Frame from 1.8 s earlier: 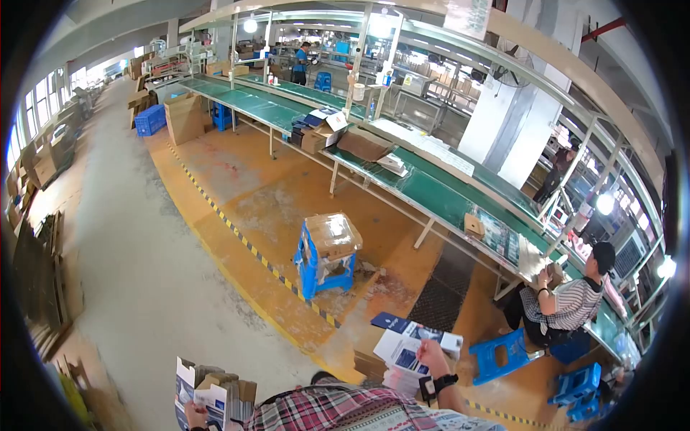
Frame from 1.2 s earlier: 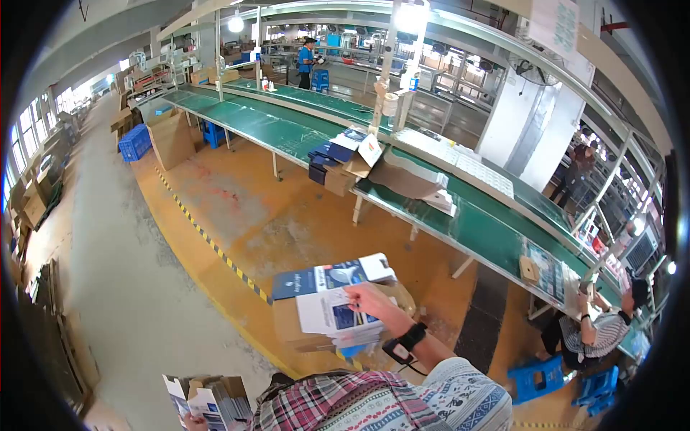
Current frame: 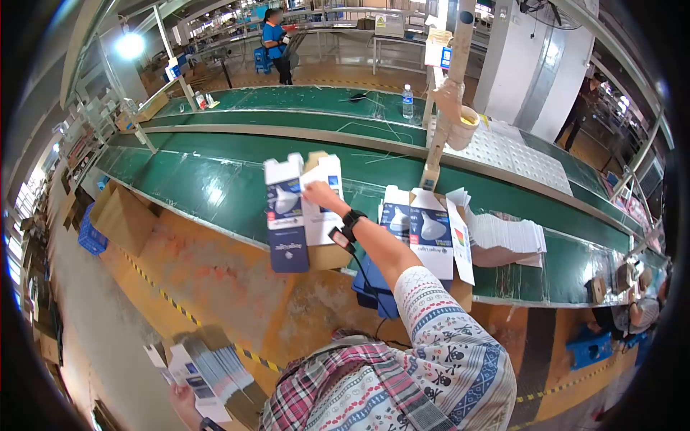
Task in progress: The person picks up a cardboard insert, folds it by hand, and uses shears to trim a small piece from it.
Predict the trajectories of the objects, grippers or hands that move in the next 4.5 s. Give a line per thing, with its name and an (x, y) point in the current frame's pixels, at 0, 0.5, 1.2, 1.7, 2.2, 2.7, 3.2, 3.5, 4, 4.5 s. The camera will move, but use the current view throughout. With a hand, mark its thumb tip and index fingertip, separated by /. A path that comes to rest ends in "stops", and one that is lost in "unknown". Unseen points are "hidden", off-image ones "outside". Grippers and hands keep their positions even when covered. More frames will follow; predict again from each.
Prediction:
stack of flat blue-and-white bulb cartons: (305, 213) (310, 204) (323, 204) stops
stack of flat blue-and-white bulb cartons: (207, 377) (190, 255) (252, 197) (265, 175) (252, 181) stops
left hand: (168, 382)/(172, 383) (143, 222)/(148, 229) (247, 178)/(243, 168) (314, 178)/(310, 169) (437, 211)/(439, 208) (455, 212)/(455, 208) (461, 210)/(459, 206) (512, 212)/(507, 210) (525, 228)/(520, 225) (474, 228)/(466, 215)
right hand: (304, 196)/(308, 197) (319, 194)/(321, 186) (380, 230)/(380, 224) (482, 325)/(478, 318) (562, 398)/(561, 375) (591, 297)/(588, 283) (607, 230)/(606, 208) (591, 191)/(588, 186) (562, 229)/(558, 229) (546, 241)/(541, 241)

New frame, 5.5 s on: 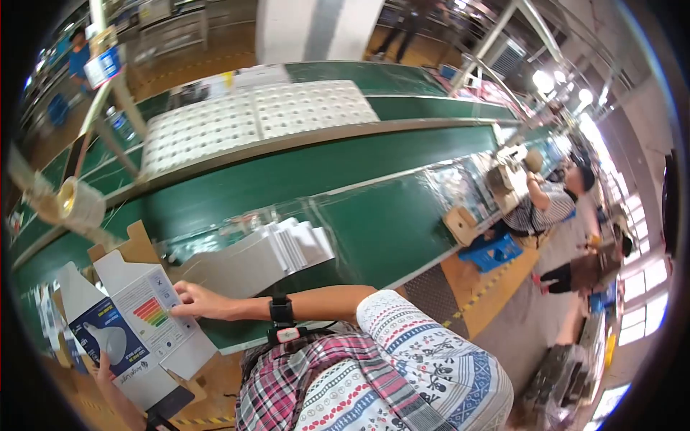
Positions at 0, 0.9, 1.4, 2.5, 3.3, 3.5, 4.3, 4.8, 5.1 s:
flat bulb carton with rainbow energy label: (135, 329) (372, 187) (367, 200) (215, 236) (213, 356) (238, 367) (313, 213) (380, 233) (371, 238)
left hand: (102, 351)/(101, 339) (494, 293)/(494, 243) (259, 279)/(252, 254) (185, 268)/(180, 254) (185, 383)/(180, 372) (209, 389)/(204, 380) (271, 232)/(266, 223) (300, 229)/(301, 225) (298, 240)/(298, 235)
right hand: (175, 312)/(172, 302) (401, 187)/(393, 183) (395, 191)/(386, 187) (265, 225)/(260, 223) (308, 218)/(304, 222) (313, 212)/(309, 216) (357, 205)/(352, 197) (399, 223)/(398, 217) (390, 227)/(389, 222)

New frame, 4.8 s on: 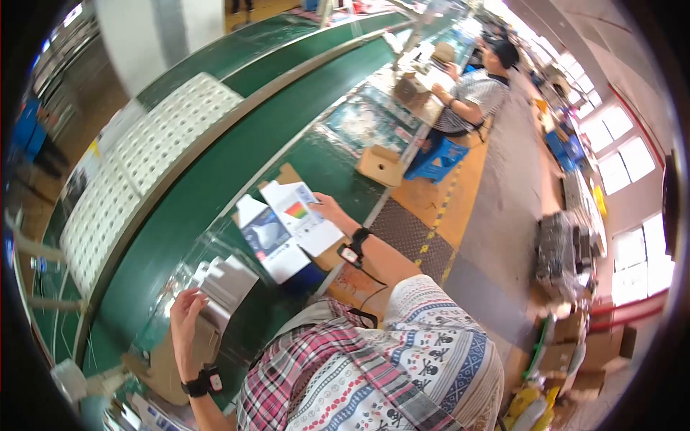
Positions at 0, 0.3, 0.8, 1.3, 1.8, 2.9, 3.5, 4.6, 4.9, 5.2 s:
brown-and-white cardboard insert with round hole: hidden hidden hidden hidden (215, 285) (216, 286) (191, 281) (263, 278) (259, 271) (258, 280)
left hand: (197, 300)/(198, 291) (200, 312)/(200, 303) (255, 294)/(250, 287) (237, 313)/(234, 307) (217, 338)/(213, 332) (220, 333)/(214, 326) (216, 303)/(190, 284) (227, 281)/(228, 271) (230, 264)/(229, 252) (232, 271)/(231, 258)
right hand: (307, 205)/(305, 198) (301, 213)/(299, 207) (294, 207)/(297, 195) (246, 256)/(243, 255) (216, 279)/(216, 276) (210, 300)/(218, 294) (207, 280)/(212, 281) (250, 251)/(238, 244) (250, 235)/(237, 235) (253, 256)/(263, 262)

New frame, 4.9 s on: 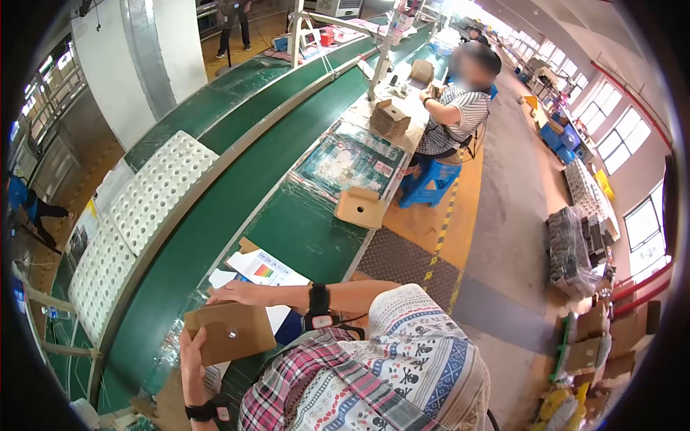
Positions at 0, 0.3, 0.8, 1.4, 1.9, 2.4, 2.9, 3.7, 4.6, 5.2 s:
brown-and-white cardboard insert with round hole: (232, 333) (234, 340) (202, 307) (202, 317) (211, 327) (220, 316) (343, 220) (298, 255) (350, 211) (353, 208)
left hand: (203, 328)/(204, 316) (207, 334)/(206, 321) (175, 330)/(170, 316) (182, 329)/(179, 318) (182, 319)/(181, 316) (197, 309)/(192, 304) (223, 321)/(228, 321) (285, 260)/(280, 257) (262, 288)/(262, 284) (220, 352)/(209, 345)
right hand: (216, 303)/(207, 302) (224, 320)/(236, 324) (213, 284)/(208, 284) (212, 295)/(203, 264) (203, 303)/(202, 296) (213, 294)/(206, 289) (351, 202)/(349, 193) (294, 227)/(287, 221) (371, 211)/(375, 211) (335, 214)/(335, 200)

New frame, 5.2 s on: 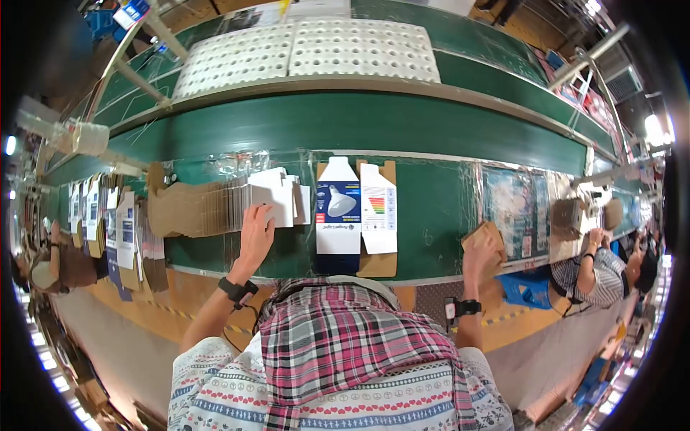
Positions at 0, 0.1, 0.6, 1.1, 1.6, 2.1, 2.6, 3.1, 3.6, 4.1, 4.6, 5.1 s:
brown-and-white cardboard insert with round hole: (270, 198) (270, 198) (270, 198) (275, 196) (247, 194) (278, 227) (290, 227) (305, 203) (295, 231) stops
left hand: (272, 222)/(270, 208) (259, 224)/(254, 206) (263, 222)/(259, 200) (263, 207)/(259, 179) (189, 197)/(196, 168) (235, 204)/(245, 180) (266, 205)/(268, 180) (298, 204)/(288, 171) (290, 217)/(291, 193) (280, 207)/(295, 189) (302, 185)/(293, 195) (285, 205)/(291, 206)
right hand: (474, 239)/(486, 230) (443, 226)/(449, 213) (353, 215)/(351, 207) (350, 219)/(347, 215) (298, 186)/(299, 172) (285, 215)/(286, 208) (306, 224)/(302, 216) (331, 209)/(325, 199) (308, 219)/(311, 211) (307, 210)/(314, 193) (296, 208)/(304, 193) (311, 211)/(308, 205)

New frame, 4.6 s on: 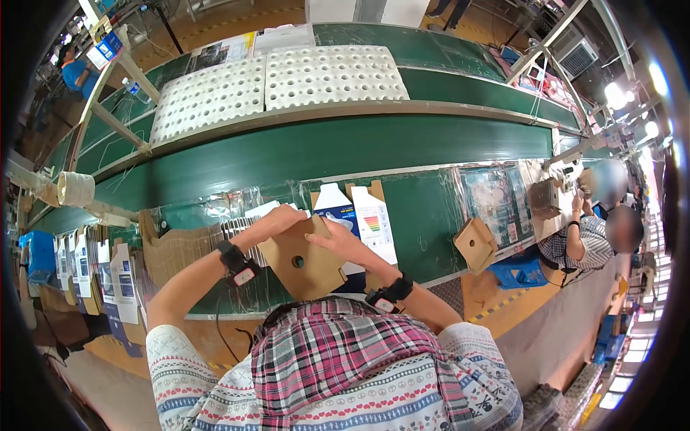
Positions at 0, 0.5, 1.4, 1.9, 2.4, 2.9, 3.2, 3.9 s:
brown-and-white cardboard insert with round hole: (300, 261) (302, 262) (302, 260) (317, 252) (329, 238) (325, 256) (328, 250) (325, 221)
left hand: (306, 216)/(297, 226) (296, 237)/(299, 237) (296, 240)/(301, 227) (306, 224)/(308, 218) (318, 209)/(317, 202) (309, 239)/(315, 235) (318, 231)/(308, 221) (313, 224)/(308, 211)
right hand: (309, 238)/(310, 223) (321, 239)/(315, 233) (332, 240)/(317, 242) (325, 233)/(325, 230) (340, 221)/(343, 208) (336, 233)/(328, 219) (333, 227)/(331, 217) (349, 206)/(352, 207)

